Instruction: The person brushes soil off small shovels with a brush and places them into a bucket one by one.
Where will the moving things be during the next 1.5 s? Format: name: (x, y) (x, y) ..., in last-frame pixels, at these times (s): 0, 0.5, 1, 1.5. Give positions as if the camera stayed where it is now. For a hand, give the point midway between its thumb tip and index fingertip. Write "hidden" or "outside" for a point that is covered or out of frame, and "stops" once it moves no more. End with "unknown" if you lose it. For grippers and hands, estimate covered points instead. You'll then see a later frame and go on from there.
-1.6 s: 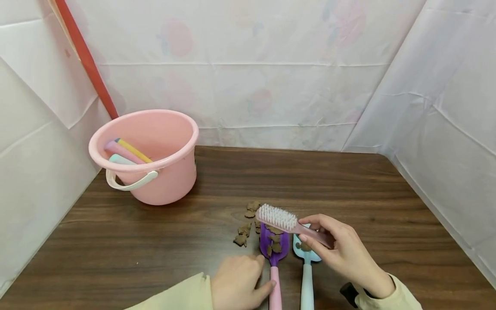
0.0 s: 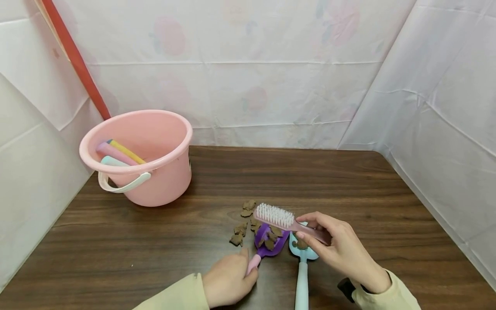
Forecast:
pink scrub brush: (289, 223) (290, 221) (279, 224) (260, 244)
purple shovel with pink handle: (262, 252) (256, 244) (246, 230) (247, 223)
left hand: (249, 269) (240, 268) (230, 258) (224, 262)
right hand: (292, 231) (292, 231) (287, 238) (266, 253)

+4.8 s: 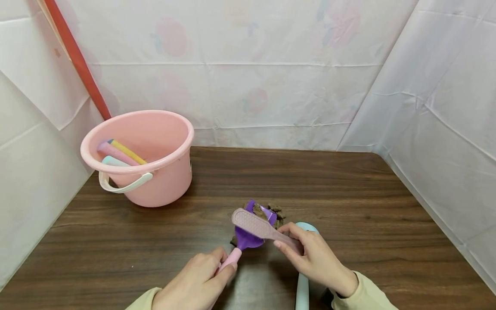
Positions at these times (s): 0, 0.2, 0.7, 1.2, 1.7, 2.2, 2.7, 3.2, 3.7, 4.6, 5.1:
pink scrub brush: (265, 229) (272, 221) (287, 208) (283, 210) (260, 238) (263, 232) (276, 213) (285, 206) (282, 220) (272, 237) (287, 210)
right hand: (270, 242) (275, 235) (288, 223) (286, 227) (267, 251) (268, 247) (280, 231) (289, 224) (285, 236) (274, 250) (290, 229)

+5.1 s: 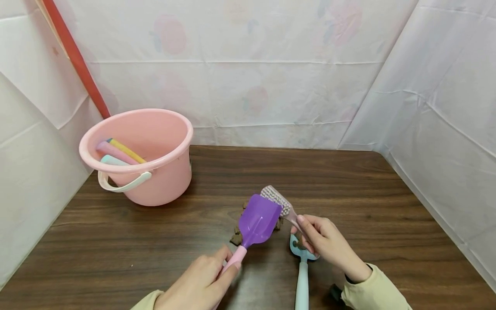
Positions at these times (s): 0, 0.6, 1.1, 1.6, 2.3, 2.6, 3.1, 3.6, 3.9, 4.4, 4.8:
pink scrub brush: (286, 209) (279, 230) (264, 242) (286, 217) (289, 208) (288, 212) (288, 217) (288, 219) (289, 220) (290, 220) hidden
purple shovel with pink handle: (248, 240) (247, 236) (247, 235) (248, 240) (247, 238) (238, 227) (215, 204) (181, 173) (162, 155) (144, 139) hidden
left hand: (229, 271) (230, 268) (231, 265) (229, 272) (228, 270) (220, 260) (196, 234) (162, 204) (141, 186) (122, 164) unknown
right hand: (290, 229) (279, 241) (271, 254) (287, 230) (292, 225) (290, 227) (291, 232) (293, 233) stops

